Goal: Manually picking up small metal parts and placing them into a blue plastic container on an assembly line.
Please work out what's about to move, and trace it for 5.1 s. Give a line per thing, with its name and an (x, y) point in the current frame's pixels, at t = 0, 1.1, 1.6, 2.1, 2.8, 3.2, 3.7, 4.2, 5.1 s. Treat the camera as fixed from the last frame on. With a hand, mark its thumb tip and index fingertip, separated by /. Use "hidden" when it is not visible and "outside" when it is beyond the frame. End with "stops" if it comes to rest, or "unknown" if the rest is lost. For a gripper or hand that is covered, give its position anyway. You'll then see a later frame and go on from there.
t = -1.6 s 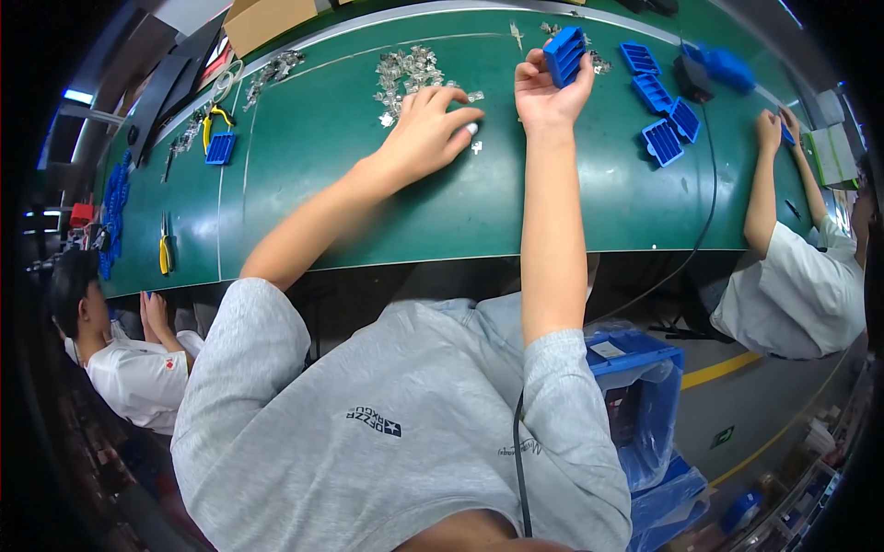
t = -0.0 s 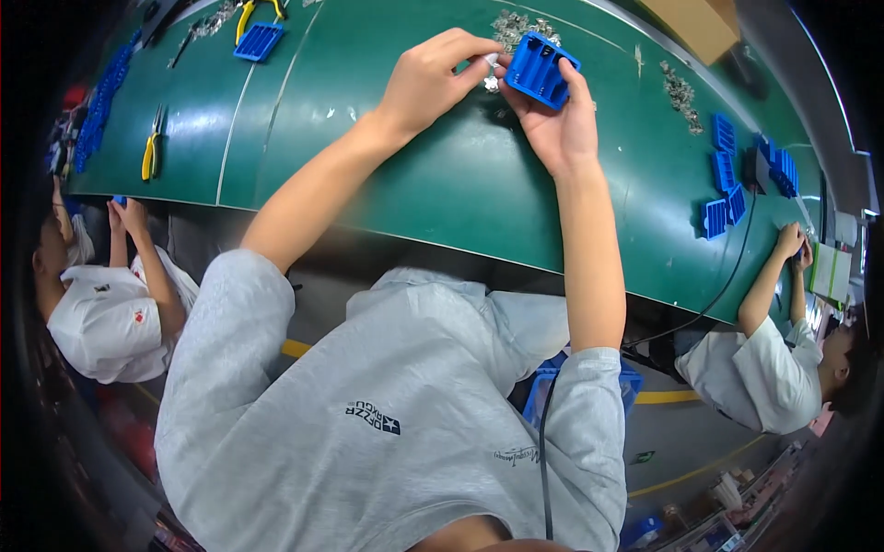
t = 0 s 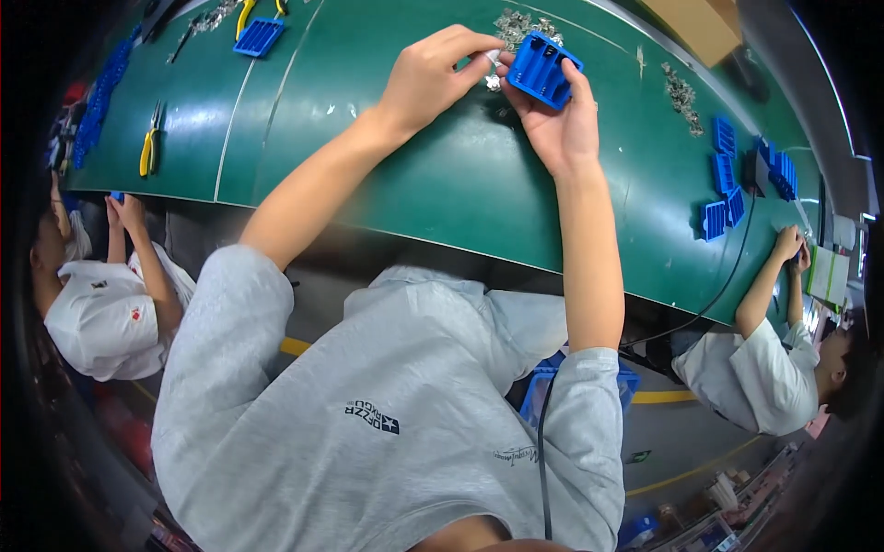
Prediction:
left hand: (489, 56)/(499, 45) (499, 56)/(509, 62) (504, 69)/(514, 66) (501, 70)/(513, 63) (491, 61)/(506, 50) (488, 55)/(500, 45) (505, 72)/(513, 56) (504, 68)/(513, 58) (505, 62)/(508, 58)
right hand: (574, 59)/(531, 49) (571, 59)/(527, 52) (563, 64)/(529, 57) (561, 64)/(524, 58) (560, 62)/(523, 56) (570, 63)/(527, 55) (566, 64)/(533, 59) (556, 65)/(514, 62) (578, 63)/(544, 51)

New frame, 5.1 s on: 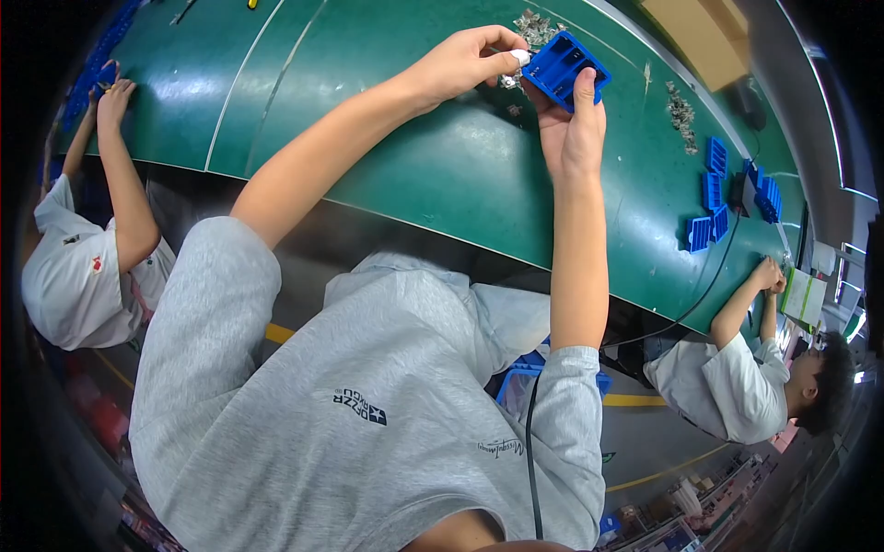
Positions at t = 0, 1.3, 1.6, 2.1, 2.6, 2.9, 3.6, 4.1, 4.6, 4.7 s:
blue plastic battery holder: (566, 72) (526, 80) (526, 75) (525, 75) (517, 81) (504, 70) (320, 42) (192, 64) stops
blue plastic battery holder: (699, 233) (699, 233) (699, 233) (699, 233) (699, 233) (699, 233) (706, 218) (695, 217) (606, 64) (588, 77)
left hand: (524, 60)/(525, 56) (515, 43)/(525, 52) (517, 40)/(529, 50) (514, 42)/(534, 46) (514, 47)/(534, 51) (503, 37)/(514, 43) (253, 22)/(237, 14) (512, 75)/(525, 66) (515, 70)/(521, 60) (513, 64)/(518, 54)
right hand: (597, 71)/(562, 54) (547, 71)/(533, 67) (541, 71)/(538, 60) (535, 78)/(542, 61) (520, 89)/(539, 68) (511, 84)/(528, 54) (687, 206)/(714, 230) (700, 212)/(709, 226) (626, 69)/(603, 54) (612, 71)/(588, 56)

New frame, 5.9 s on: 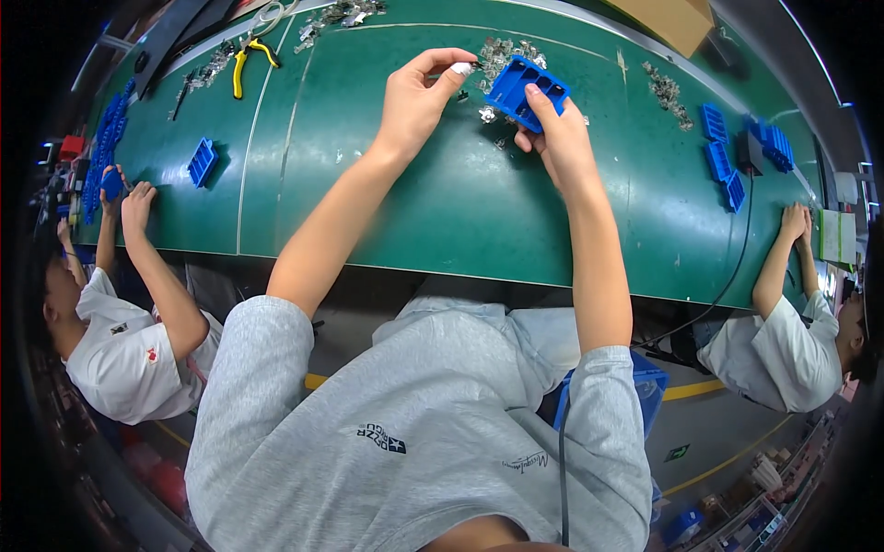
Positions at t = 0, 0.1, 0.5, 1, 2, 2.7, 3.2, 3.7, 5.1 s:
blue plastic battery holder: (526, 94) (515, 100) (488, 117) (489, 119) (517, 101) (510, 101) (491, 107) (483, 113) (611, 96)
small metal contact plate: (475, 66) (483, 70) (503, 95) hidden hidden hidden hidden hidden hidden
small metal contact plate: hidden hidden hidden hidden hidden (366, 26) (469, 80) (474, 88) hidden
left hand: (468, 71)/(474, 62) (472, 72)/(478, 63) (487, 95)/(497, 84) (488, 98)/(501, 88) (361, 30)/(360, 25) (363, 32)/(363, 22) (460, 83)/(466, 73) (465, 90)/(473, 80) (487, 33)/(498, 30)
right hand: (532, 85)/(526, 92) (515, 92)/(512, 98) (489, 110)/(487, 115) (492, 114)/(483, 113) (546, 83)/(512, 94) (527, 85)/(507, 94) (505, 95)/(493, 99) (493, 101)/(481, 102) (618, 80)/(576, 80)

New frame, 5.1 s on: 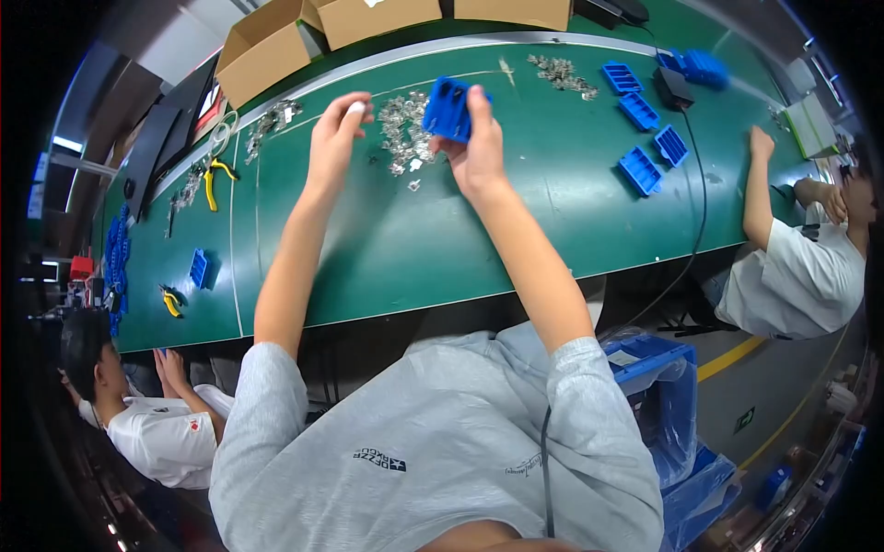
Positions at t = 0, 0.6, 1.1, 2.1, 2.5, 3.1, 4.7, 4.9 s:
blue plastic battery holder: (452, 109) (580, 103) (582, 108) (415, 135) (396, 142) (378, 155) (355, 167) (351, 164)
left hand: (365, 103)/(378, 95) (456, 127)/(458, 120) (464, 250)/(468, 221) (384, 148)/(389, 137) (390, 155)/(394, 137) (374, 142)/(375, 135) (368, 145)/(397, 135) (362, 145)/(394, 130)
right hand: (476, 89)/(448, 107) (583, 92)/(552, 90) (583, 94)/(552, 95) (428, 117)/(408, 127) (440, 117)/(420, 128) (424, 125)/(413, 136) (393, 159)/(400, 137) (393, 162)/(404, 137)

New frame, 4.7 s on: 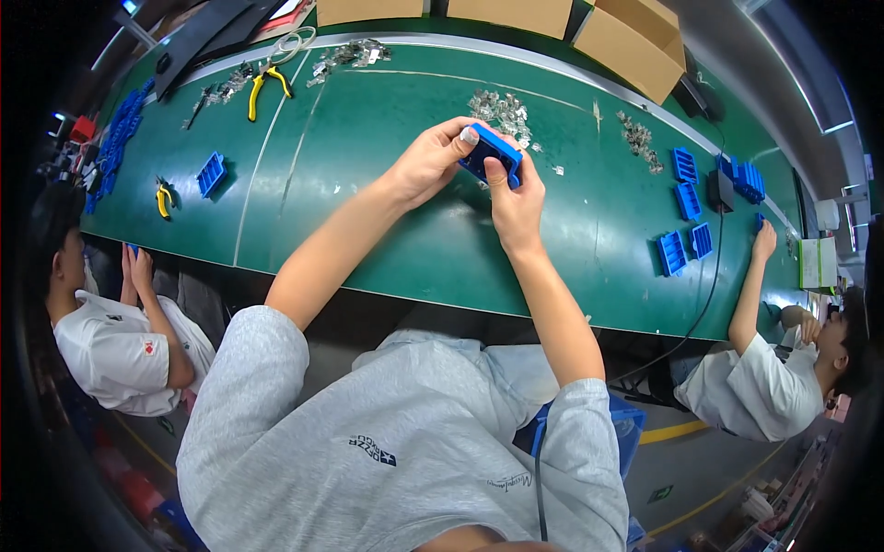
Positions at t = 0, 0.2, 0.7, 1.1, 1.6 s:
blue plastic battery holder: (490, 155) (494, 152) (502, 171) (264, 154) (244, 162)
blue plastic battery holder: (671, 253) (671, 253) (671, 253) (671, 253) (661, 230)
left hand: (472, 129)/(494, 130) (473, 128)/(499, 126) (475, 142)/(498, 141) (253, 127)/(257, 123) (448, 165)/(453, 152)
right hand: (490, 155)/(496, 134) (488, 157)/(500, 137) (478, 179)/(502, 153) (649, 229)/(667, 226) (647, 231)/(679, 239)

